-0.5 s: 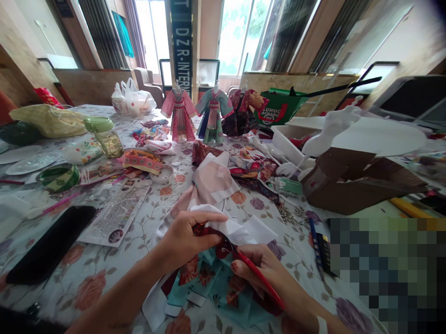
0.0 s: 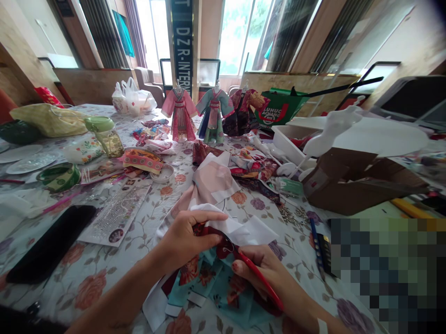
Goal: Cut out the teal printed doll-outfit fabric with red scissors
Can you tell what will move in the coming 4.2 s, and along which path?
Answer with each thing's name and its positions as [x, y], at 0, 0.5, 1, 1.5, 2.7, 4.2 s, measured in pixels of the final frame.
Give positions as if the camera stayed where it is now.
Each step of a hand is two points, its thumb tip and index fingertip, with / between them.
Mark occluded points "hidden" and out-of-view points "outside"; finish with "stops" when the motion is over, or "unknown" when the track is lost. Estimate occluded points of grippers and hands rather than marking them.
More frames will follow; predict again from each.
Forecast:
left hand: [222, 238]/[228, 218] [222, 232]/[227, 216] [224, 243]/[230, 221] [226, 246]/[230, 222] stops

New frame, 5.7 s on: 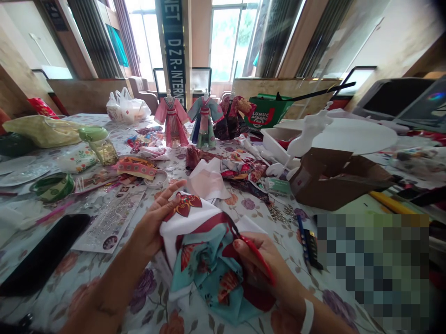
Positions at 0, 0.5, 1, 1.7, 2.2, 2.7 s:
red-handled scissors: [249, 245] [260, 233] [261, 234] [247, 239] [250, 235] [251, 235]
teal printed doll-outfit fabric: [208, 252] [218, 253] [217, 253] [210, 246] [212, 245] [211, 249]
left hand: [185, 197]/[185, 182] [201, 242]/[205, 200] [182, 219]/[192, 184] [178, 230]/[175, 236] [168, 189]/[169, 182] [173, 216]/[167, 211]
right hand: [233, 237]/[251, 263] [246, 221]/[257, 256] [246, 219]/[256, 254] [229, 227]/[243, 252] [233, 223]/[244, 249] [234, 223]/[243, 249]

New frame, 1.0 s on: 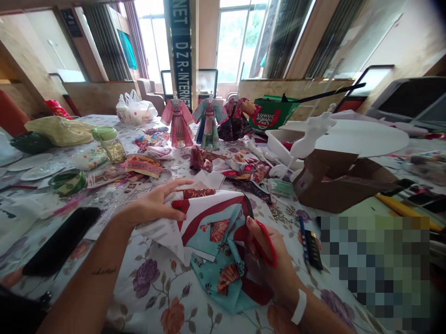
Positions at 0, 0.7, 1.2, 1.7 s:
red-handled scissors: [259, 230] [247, 235] [249, 231] [250, 231]
left hand: [185, 213]/[195, 182] [181, 224]/[178, 230] [173, 186]/[174, 179] [177, 211]/[171, 207]
right hand: [246, 216]/[254, 248] [229, 223]/[243, 247] [233, 219]/[243, 244] [235, 220]/[243, 245]

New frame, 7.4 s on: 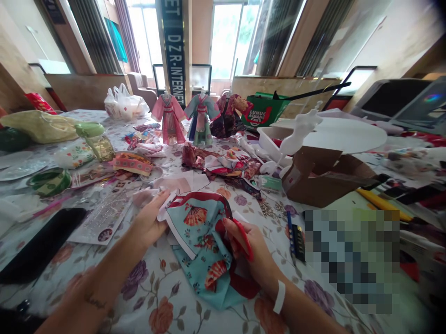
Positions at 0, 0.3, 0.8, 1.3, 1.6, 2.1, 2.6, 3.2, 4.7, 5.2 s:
red-handled scissors: [239, 229] [239, 230] [238, 230] [225, 236] [225, 239] [225, 242] [221, 242] stops
teal printed doll-outfit fabric: [206, 243] [206, 242] [206, 245] [200, 247] [198, 249] [197, 247] [198, 250] stops
left hand: [176, 193]/[174, 191] [178, 199]/[181, 190] [199, 218]/[199, 210] [189, 200]/[190, 196] [197, 216]/[199, 209] [188, 212]/[195, 191] [195, 208]/[198, 209] [199, 222]/[199, 215] [196, 206]/[202, 203] [200, 214]/[199, 197]
right hand: [224, 217]/[232, 241] [223, 219]/[232, 242] [223, 222]/[236, 239] [215, 232]/[234, 244] [215, 234]/[234, 246] [217, 236]/[235, 248] [215, 237]/[233, 247] [223, 246]/[233, 252] [212, 240]/[231, 252] [206, 241]/[228, 253]

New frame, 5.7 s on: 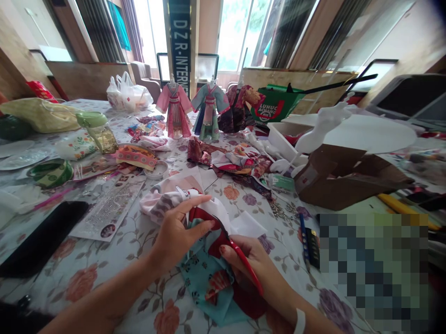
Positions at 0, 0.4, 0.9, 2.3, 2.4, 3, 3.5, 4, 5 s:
left hand: [213, 220]/[211, 198] [213, 221]/[212, 199] [211, 221]/[211, 198] [210, 215]/[214, 208] [208, 213]/[212, 202] [213, 223]/[215, 203] stops
right hand: [220, 246]/[232, 265] [217, 250]/[235, 267] [218, 250]/[237, 267] [217, 248]/[237, 266] [218, 248]/[238, 266] [222, 246]/[238, 272] [221, 246]/[238, 270] stops

